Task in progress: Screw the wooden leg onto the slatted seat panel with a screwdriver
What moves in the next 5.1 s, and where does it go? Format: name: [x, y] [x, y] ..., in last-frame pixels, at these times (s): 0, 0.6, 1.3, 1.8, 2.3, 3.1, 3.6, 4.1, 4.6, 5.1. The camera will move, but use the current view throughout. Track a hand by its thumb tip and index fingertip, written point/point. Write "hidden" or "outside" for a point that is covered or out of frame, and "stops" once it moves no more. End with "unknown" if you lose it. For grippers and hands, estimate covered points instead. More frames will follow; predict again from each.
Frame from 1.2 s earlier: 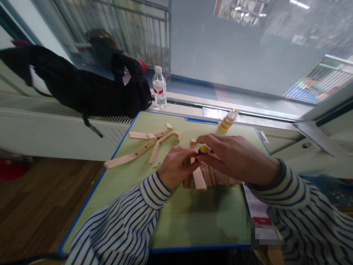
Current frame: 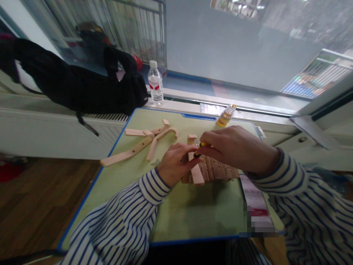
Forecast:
yellow and black screwdriver: [202, 146] [197, 146] [198, 143] [196, 145] [200, 141] [196, 145] [198, 142] [194, 146] [200, 140] [197, 143]
left hand: [200, 160]/[197, 150] [197, 157]/[194, 150] [197, 155]/[195, 147] [195, 156]/[195, 149] [196, 154]/[199, 148] [195, 156]/[196, 149] [199, 156]/[197, 146] [197, 155]/[194, 148] [195, 153]/[201, 151] [198, 154]/[196, 147]
right hand: [198, 151]/[207, 148] [201, 149]/[195, 146] [195, 148]/[197, 143] [197, 150]/[192, 146] [197, 146]/[197, 144] [197, 150]/[196, 148] [194, 147]/[194, 142] [197, 149]/[188, 144] [196, 146]/[196, 143] [199, 150]/[188, 137]

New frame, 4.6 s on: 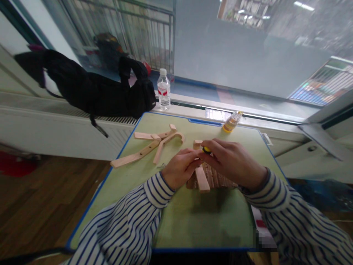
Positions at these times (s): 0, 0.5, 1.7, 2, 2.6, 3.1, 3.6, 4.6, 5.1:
yellow and black screwdriver: [206, 150] [203, 153] [202, 156] [205, 153] [205, 152] [204, 156] [205, 152] [210, 152] [205, 157]
left hand: [200, 161]/[206, 159] [204, 162]/[202, 155] [203, 163]/[201, 155] [202, 163]/[205, 158] [203, 163]/[202, 157] [204, 166]/[203, 158] [204, 166]/[206, 157] [205, 164]/[209, 161] [205, 166]/[201, 158]
right hand: [202, 156]/[202, 152] [205, 160]/[195, 147] [205, 160]/[194, 154] [203, 158]/[202, 154] [200, 160]/[196, 150] [207, 157]/[202, 158] [202, 158]/[206, 156] [205, 156]/[208, 154] [205, 165]/[201, 158]

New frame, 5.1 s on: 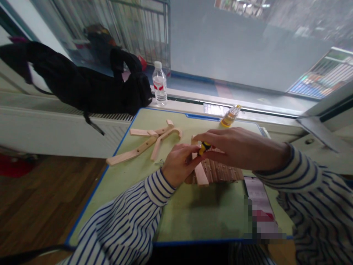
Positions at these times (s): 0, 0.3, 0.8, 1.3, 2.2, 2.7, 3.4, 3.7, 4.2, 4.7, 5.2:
left hand: [205, 158]/[200, 149] [204, 158]/[203, 150] [207, 159]/[203, 148] [204, 158]/[202, 148] [204, 157]/[201, 148] [203, 158]/[205, 152] [204, 156]/[201, 149] [204, 159]/[200, 152] [202, 157]/[209, 153] [204, 157]/[201, 149] [201, 158]/[204, 151]
right hand: [204, 155]/[200, 149] [205, 151]/[207, 150] [202, 150]/[210, 148] [205, 150]/[203, 149] [203, 152]/[199, 143] [205, 151]/[204, 149] [201, 153]/[195, 141] [208, 154]/[196, 150] [204, 150]/[203, 144] [204, 155]/[200, 144] [204, 153]/[206, 152]

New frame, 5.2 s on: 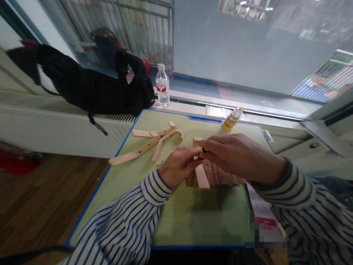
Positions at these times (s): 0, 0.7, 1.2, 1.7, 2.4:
yellow and black screwdriver: [203, 152] [206, 150] [208, 159] [210, 158] [205, 160]
left hand: [202, 162]/[205, 155] [204, 162]/[202, 153] [201, 171]/[206, 160] [195, 166]/[203, 162] [195, 163]/[201, 155]
right hand: [205, 157]/[207, 156] [202, 157]/[204, 153] [208, 166]/[206, 164] [206, 162]/[209, 163] [209, 166]/[195, 154]

